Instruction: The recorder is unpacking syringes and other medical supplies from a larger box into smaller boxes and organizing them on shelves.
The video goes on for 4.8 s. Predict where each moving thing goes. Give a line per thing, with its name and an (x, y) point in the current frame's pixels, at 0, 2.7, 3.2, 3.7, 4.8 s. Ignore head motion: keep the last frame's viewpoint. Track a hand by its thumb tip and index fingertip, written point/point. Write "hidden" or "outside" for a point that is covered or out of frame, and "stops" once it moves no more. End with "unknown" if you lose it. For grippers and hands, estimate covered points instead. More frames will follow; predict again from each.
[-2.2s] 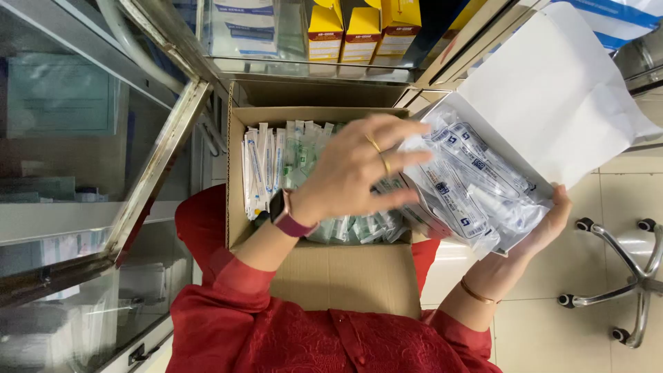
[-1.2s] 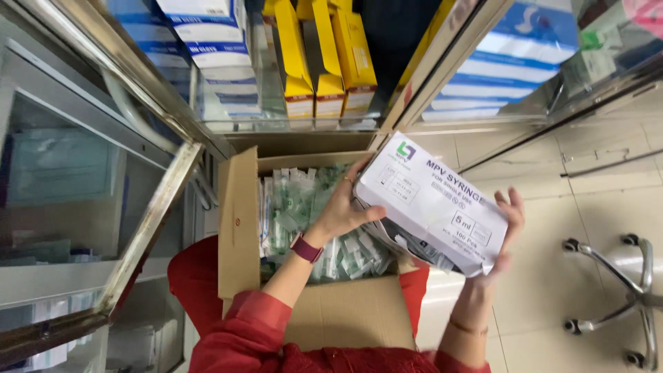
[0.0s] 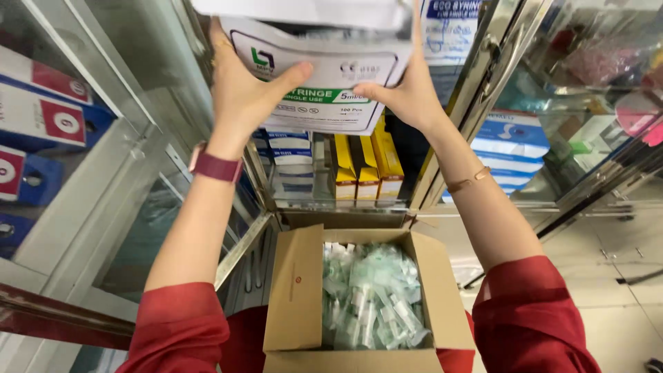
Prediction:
white ECO syringe box with blue handwriting: (451, 31) (359, 79) (385, 207) (297, 250) (317, 291)
left hand: (306, 75)/(226, 13) (311, 39)/(291, 48) (303, 244)/(285, 247) (306, 304)/(307, 305) (295, 324)/(284, 299)
right hand: (355, 94)/(416, 4) (398, 127)/(412, 85) (312, 321)/(327, 297) outside/(280, 369) (320, 320)/(322, 284)

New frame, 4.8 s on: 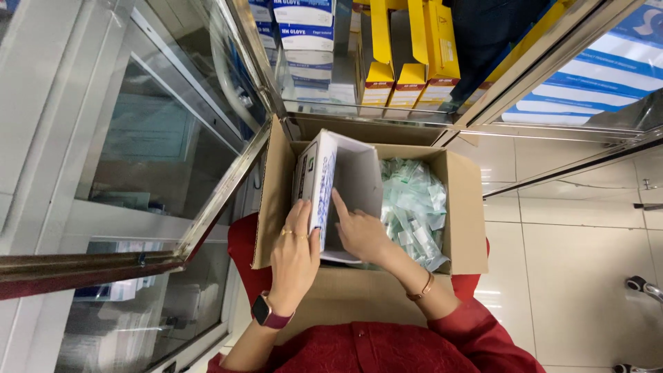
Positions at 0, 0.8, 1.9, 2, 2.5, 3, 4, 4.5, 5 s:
white ECO syringe box with blue handwriting: (340, 197) (325, 181) (321, 184) stops
green-printed syringe packet: hidden hidden (404, 166) (405, 161) (326, 180) (321, 192) stops
green-printed syringe packet: hidden hidden hidden hidden hidden hidden (369, 178) (315, 192) (315, 192)
left hand: (318, 230)/(307, 204) (318, 237)/(283, 200) (276, 222)/(281, 225) (276, 223)/(281, 226) (277, 224)/(283, 227) (277, 224)/(280, 224) (278, 223)/(280, 217) (277, 224)/(280, 224) (278, 225)/(282, 226)
right hand: (340, 226)/(343, 190) (338, 213)/(342, 170) (425, 176)/(420, 157) (440, 168)/(433, 154) (346, 201)/(345, 189) (403, 195)/(419, 170) (415, 181)/(408, 178) (348, 197)/(350, 193) (413, 198)/(415, 186)

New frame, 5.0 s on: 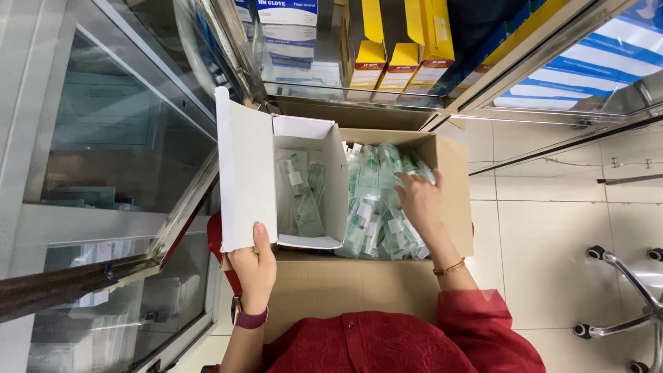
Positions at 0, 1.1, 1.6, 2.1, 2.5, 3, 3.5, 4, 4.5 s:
green-printed syringe packet: (394, 178) (284, 202) stops
green-printed syringe packet: hidden hidden (419, 184) (396, 171) (326, 191) (315, 200) stops
green-printed syringe packet: hidden hidden hidden hidden hidden (371, 175) (378, 172) (366, 168) (330, 219)
right hand: (398, 188)/(400, 176) (327, 199)/(328, 193) (428, 181)/(433, 179) (469, 158)/(468, 157) (349, 204)/(356, 197) (384, 200)/(398, 170) (411, 172)/(404, 162) (401, 164)/(385, 159) (347, 175)/(334, 171)

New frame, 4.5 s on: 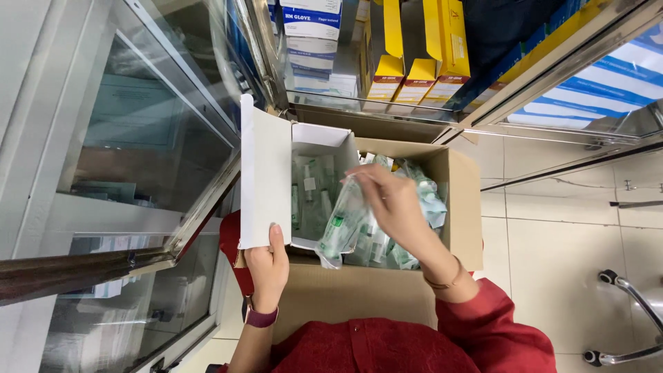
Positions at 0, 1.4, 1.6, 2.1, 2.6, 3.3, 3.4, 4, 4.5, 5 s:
green-printed syringe packet: (344, 220) (307, 188) (307, 188) (307, 188) hidden hidden hidden hidden hidden hidden
green-printed syringe packet: hidden (378, 193) (392, 166) (353, 192) (312, 197) (312, 197) (312, 197) hidden hidden hidden
green-printed syringe packet: hidden hidden hidden hidden hidden (431, 179) (405, 170) (306, 188) stops
green-printed syringe packet: hidden hidden hidden hidden hidden hidden hidden (417, 178) (426, 169) (390, 168)
left hand: (275, 227)/(281, 234) (276, 225)/(281, 225) (275, 225)/(278, 222) (277, 226)/(278, 220) (274, 226)/(275, 220) (277, 225)/(276, 216) (277, 225)/(277, 217) (276, 223)/(278, 217) (278, 224)/(281, 220) (277, 225)/(281, 224)
right hand: (363, 177)/(350, 173) (385, 198)/(378, 171) (422, 182)/(412, 157) (390, 164)/(378, 161) (399, 189)/(409, 167) (427, 167)/(422, 167) (400, 162)/(394, 161) (419, 185)/(425, 158) (453, 168)/(449, 161) (461, 164)/(458, 154)

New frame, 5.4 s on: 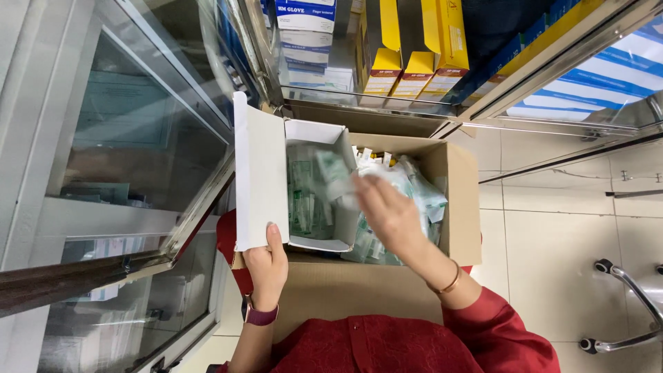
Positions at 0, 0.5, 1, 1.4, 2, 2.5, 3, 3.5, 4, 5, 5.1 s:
green-printed syringe packet: (336, 174) (318, 181) (311, 191) (311, 191) (311, 191) (311, 191) (311, 191) (311, 191) hidden hidden hidden
bunch of green-printed syringe packets: hidden hidden (421, 195) (423, 196) (437, 186) (444, 188) (383, 164) (373, 188) (336, 172) (315, 189) (315, 189)
right hand: (359, 195)/(358, 177) (323, 202)/(333, 193) (404, 187)/(419, 164) (415, 201)/(418, 180) (447, 171)/(454, 181) (483, 156)/(482, 159) (412, 105)/(408, 101) (391, 120)/(388, 122) (360, 132)/(358, 128) (388, 221)/(365, 211) (383, 224)/(367, 218)

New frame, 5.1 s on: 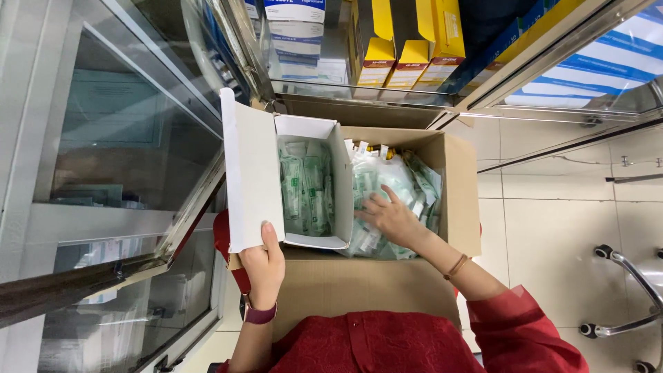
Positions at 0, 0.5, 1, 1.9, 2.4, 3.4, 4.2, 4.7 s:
pair of green-printed syringe packets: (367, 207) (384, 207) (327, 185) (303, 185) (301, 192) stops
green-printed syringe packet: hidden hidden hidden hidden hidden (398, 189) (327, 195) (322, 193)
right hand: (379, 220)/(363, 215) (407, 218)/(403, 202) (338, 189)/(335, 166) (309, 218)/(301, 214) (319, 202)/(316, 183) (409, 194)/(400, 188) (323, 192)/(334, 147) (393, 198)/(422, 173)

